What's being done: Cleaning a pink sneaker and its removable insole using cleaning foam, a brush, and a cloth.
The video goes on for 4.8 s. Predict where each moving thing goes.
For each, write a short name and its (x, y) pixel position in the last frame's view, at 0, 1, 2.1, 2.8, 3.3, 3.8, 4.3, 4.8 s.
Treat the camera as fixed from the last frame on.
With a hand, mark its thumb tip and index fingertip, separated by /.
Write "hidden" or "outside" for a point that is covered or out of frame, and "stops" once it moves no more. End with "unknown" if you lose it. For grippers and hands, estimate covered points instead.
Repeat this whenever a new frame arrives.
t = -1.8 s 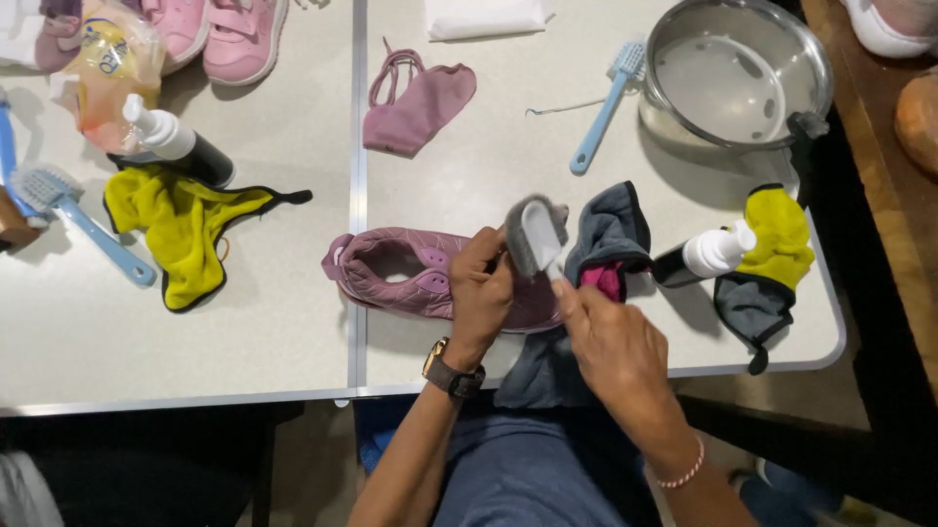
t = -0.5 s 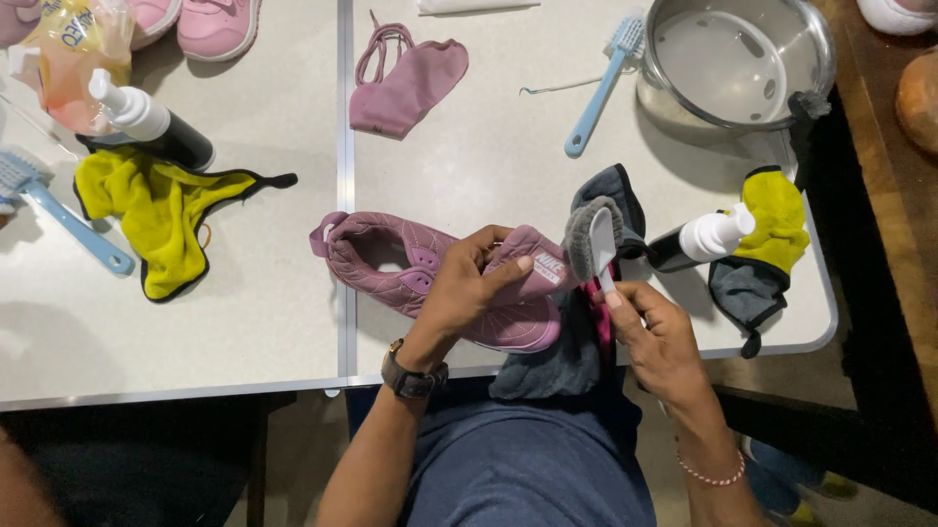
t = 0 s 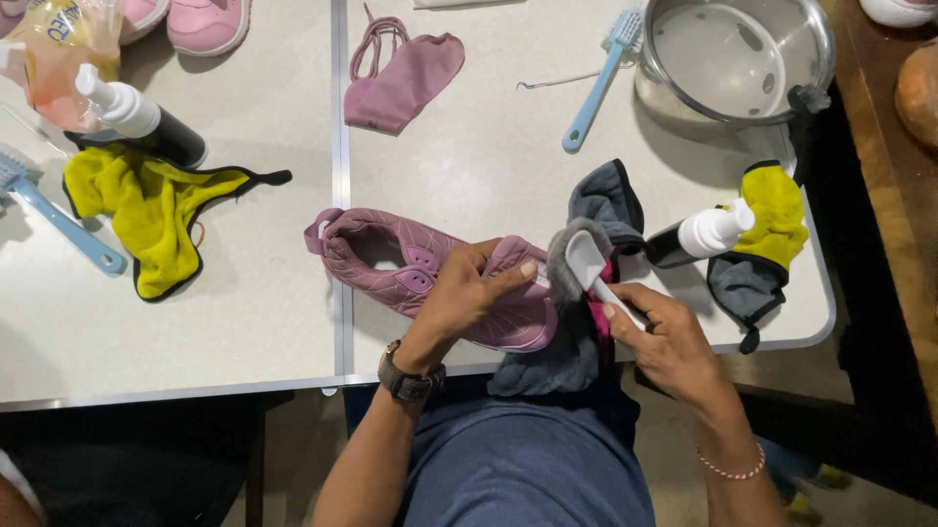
mauve pink quilted sneaker: (425, 278) (430, 279) (416, 284) (420, 285) (424, 285) (416, 286) (411, 281) (404, 286)
white brush with grey pad: (611, 297) (581, 284) (568, 278) (562, 267) (554, 268) (570, 271) (566, 270) (542, 303)
left hand: (551, 268)/(547, 271) (541, 294)/(540, 295) (529, 280)/(527, 287) (538, 291)/(543, 284) (526, 280)/(534, 280) (523, 276)/(523, 284) (492, 264)/(502, 269) (490, 234)/(524, 246)
right hand: (609, 304)/(595, 298) (582, 296)/(615, 319) (569, 289)/(602, 309) (571, 266)/(610, 309) (567, 270)/(617, 313) (583, 271)/(626, 313) (576, 271)/(619, 315) (537, 308)/(583, 336)

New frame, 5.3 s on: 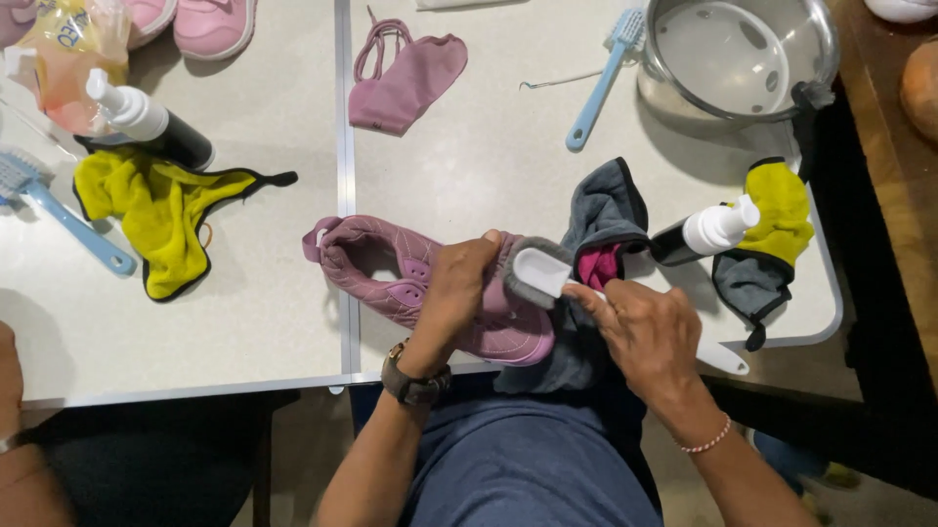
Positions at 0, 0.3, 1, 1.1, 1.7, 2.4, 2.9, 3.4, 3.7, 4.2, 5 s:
mauve pink quilted sneaker: (418, 285) (413, 280) (405, 281) (410, 281) (402, 280) (398, 276) (410, 280) (404, 281) (407, 286) (411, 293) (409, 282)
white brush with grey pad: (577, 288) (589, 294) (578, 294) (563, 293) (570, 299) (568, 296) (563, 273) (540, 239) (545, 266) (539, 253) (541, 233)
left hand: (493, 242)/(508, 271) (503, 238)/(506, 274) (487, 232)/(486, 276) (488, 229)/(489, 274) (483, 231)/(479, 272) (476, 230)/(478, 265) (530, 241)/(516, 244) (513, 243)/(514, 244) (506, 254)/(507, 236) (509, 267)/(508, 248) (511, 246)/(510, 235)
right hand: (571, 290)/(624, 325) (598, 298)/(638, 335) (580, 298)/(623, 332) (559, 301)/(605, 332) (567, 304)/(609, 332) (567, 306)/(610, 336) (569, 279)/(584, 333) (546, 248)/(569, 302) (553, 272)/(591, 326) (546, 257)/(582, 316) (550, 233)/(573, 296)

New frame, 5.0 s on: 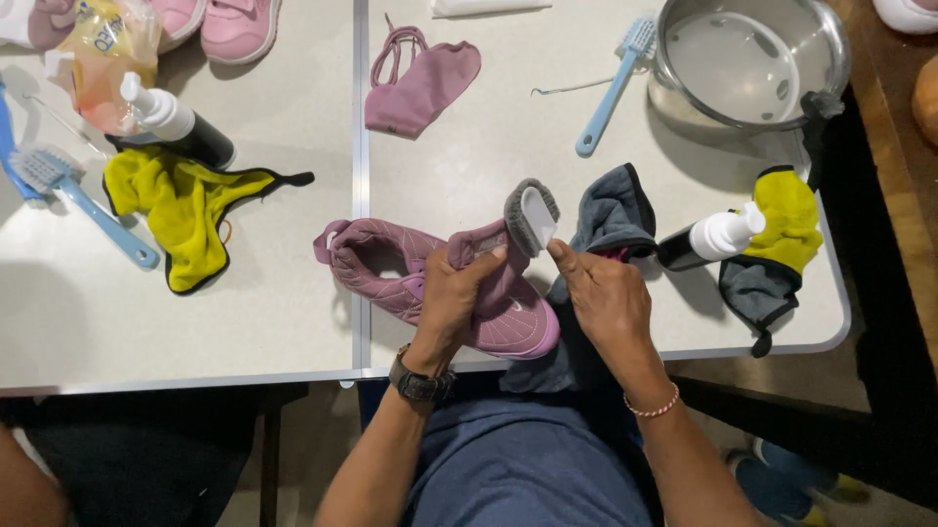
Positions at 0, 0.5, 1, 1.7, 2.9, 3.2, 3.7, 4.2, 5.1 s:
white brush with grey pad: (547, 237) (558, 255) (563, 272) (548, 263) (564, 258) (571, 262) (567, 263) (571, 272) (592, 274)
left hand: (518, 249)/(517, 238) (517, 242)/(513, 240) (508, 236)/(506, 235) (510, 228)/(514, 229) (522, 273)/(526, 257) (526, 284)/(529, 265) (536, 290)/(543, 272) (525, 293)/(536, 272) (521, 293)/(520, 284)
right hand: (556, 237)/(577, 299) (569, 260)/(585, 318) (576, 281)/(589, 334) (553, 267)/(574, 316) (548, 259)/(603, 286) (558, 264)/(612, 293) (553, 266)/(607, 293) (553, 273)/(607, 301) (576, 278)/(629, 299)

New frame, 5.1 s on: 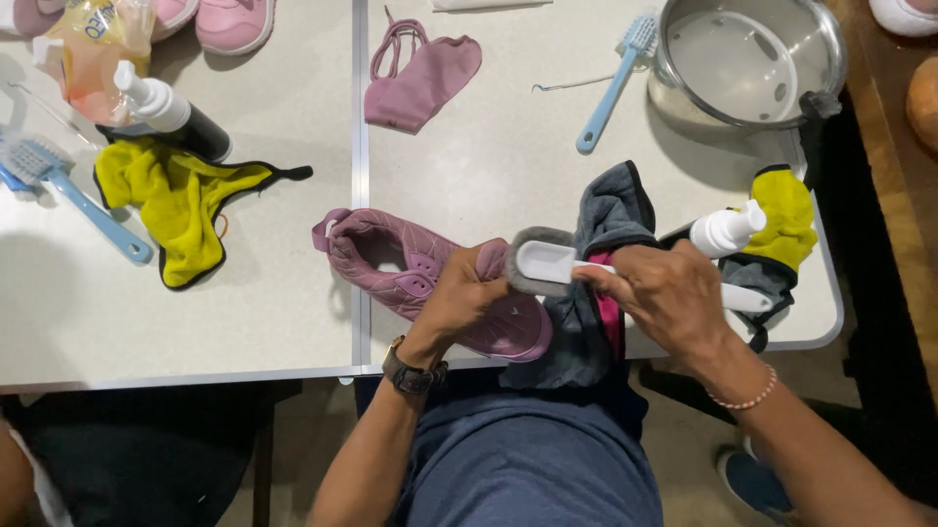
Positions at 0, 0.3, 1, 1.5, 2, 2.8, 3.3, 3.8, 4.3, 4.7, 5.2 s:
left hand: (527, 287)/(525, 278) (553, 283)/(556, 266) (554, 288)/(561, 264) (540, 294)/(550, 272) (527, 290)/(535, 273) (537, 287)/(546, 271) (549, 293)/(551, 274) (533, 288)/(535, 273) (533, 285)/(534, 271) (536, 288)/(539, 271) (529, 287)/(531, 269)
right hand: (582, 273)/(634, 295) (568, 278)/(619, 294) (572, 270)/(624, 295) (578, 276)/(629, 299) (593, 277)/(647, 300) (578, 269)/(626, 294) (571, 267)/(623, 298) (596, 275)/(650, 300) (600, 269)/(651, 299) (607, 272)/(650, 304) (600, 263)/(637, 305)

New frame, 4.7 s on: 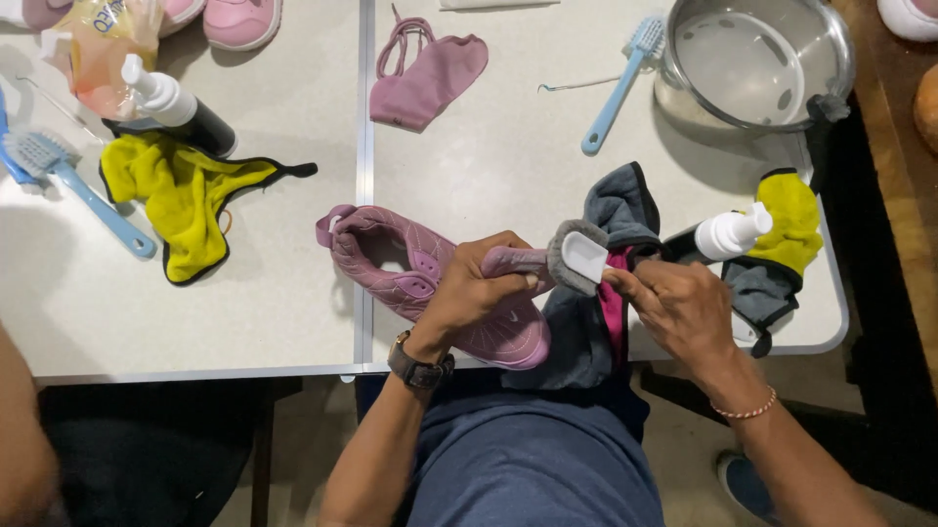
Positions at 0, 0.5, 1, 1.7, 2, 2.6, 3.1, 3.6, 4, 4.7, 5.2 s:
white brush with grey pad: (610, 269) (596, 266) (593, 265) (578, 226) (554, 165) (513, 152) stops
grey and magenta cloth: (599, 294) (599, 294) (599, 294) (599, 294) (599, 294) (599, 294) (608, 293) (598, 212) (568, 228) (604, 241) (536, 221)
left hand: (539, 289)/(542, 271) (531, 287)/(534, 269) (536, 289)/(539, 271) (542, 284)/(541, 269) (536, 279)/(531, 262) (534, 277)/(529, 260) (537, 268)/(528, 260) (520, 281)/(518, 274) (516, 289)/(505, 299) (521, 272)/(521, 264) (530, 281)/(521, 284)
right hand: (610, 273)/(653, 306) (603, 264)/(640, 307) (602, 266)/(624, 312) (585, 232)/(611, 283) (549, 184)/(560, 186) (573, 301)/(564, 286) (627, 322)/(624, 347) (507, 257)/(530, 211) (505, 218)/(520, 250) (591, 176)/(552, 184) (462, 219)/(495, 249)

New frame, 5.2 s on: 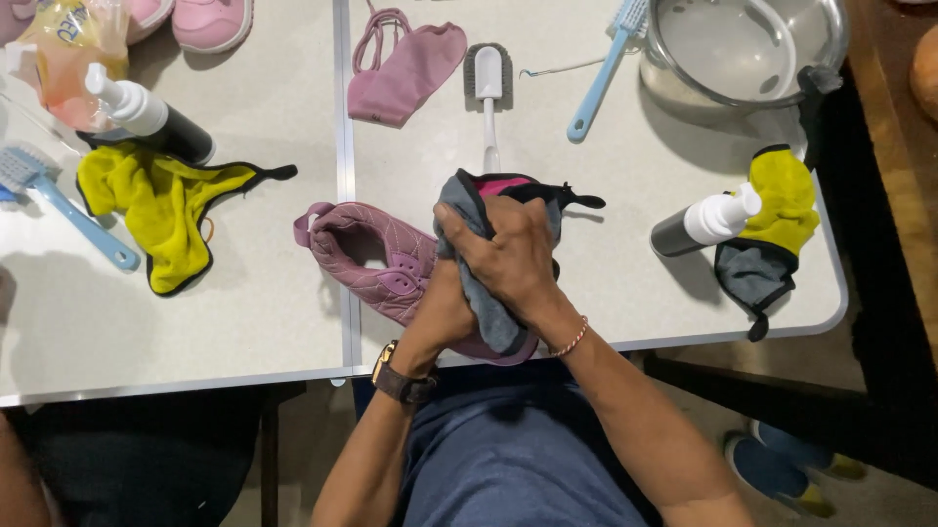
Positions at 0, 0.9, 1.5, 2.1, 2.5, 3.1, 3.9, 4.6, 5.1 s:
mauve pink quilted sneaker: (410, 280) (390, 274) (413, 286) (417, 254) (418, 247) (410, 243) (420, 244) (414, 250) (420, 245)
grey and magenta cloth: (495, 212) (497, 215) (494, 251) (508, 252) (517, 243) (490, 275) (531, 218) (524, 217) (520, 221)
left hand: (512, 273)/(504, 276) (426, 223)/(477, 213) (478, 337)/(425, 294) (428, 325)/(411, 295) (440, 334)/(447, 303) (371, 336)/(447, 290) (454, 321)/(442, 281) (472, 343)/(469, 308) (411, 266)/(380, 208)
right hand: (434, 213)/(470, 242) (445, 228)/(448, 236) (477, 313)/(469, 265) (471, 319)/(502, 302) (476, 303)/(489, 315) (456, 348)/(457, 359) (488, 262)/(495, 253) (502, 228)/(506, 245) (522, 225)/(527, 266)

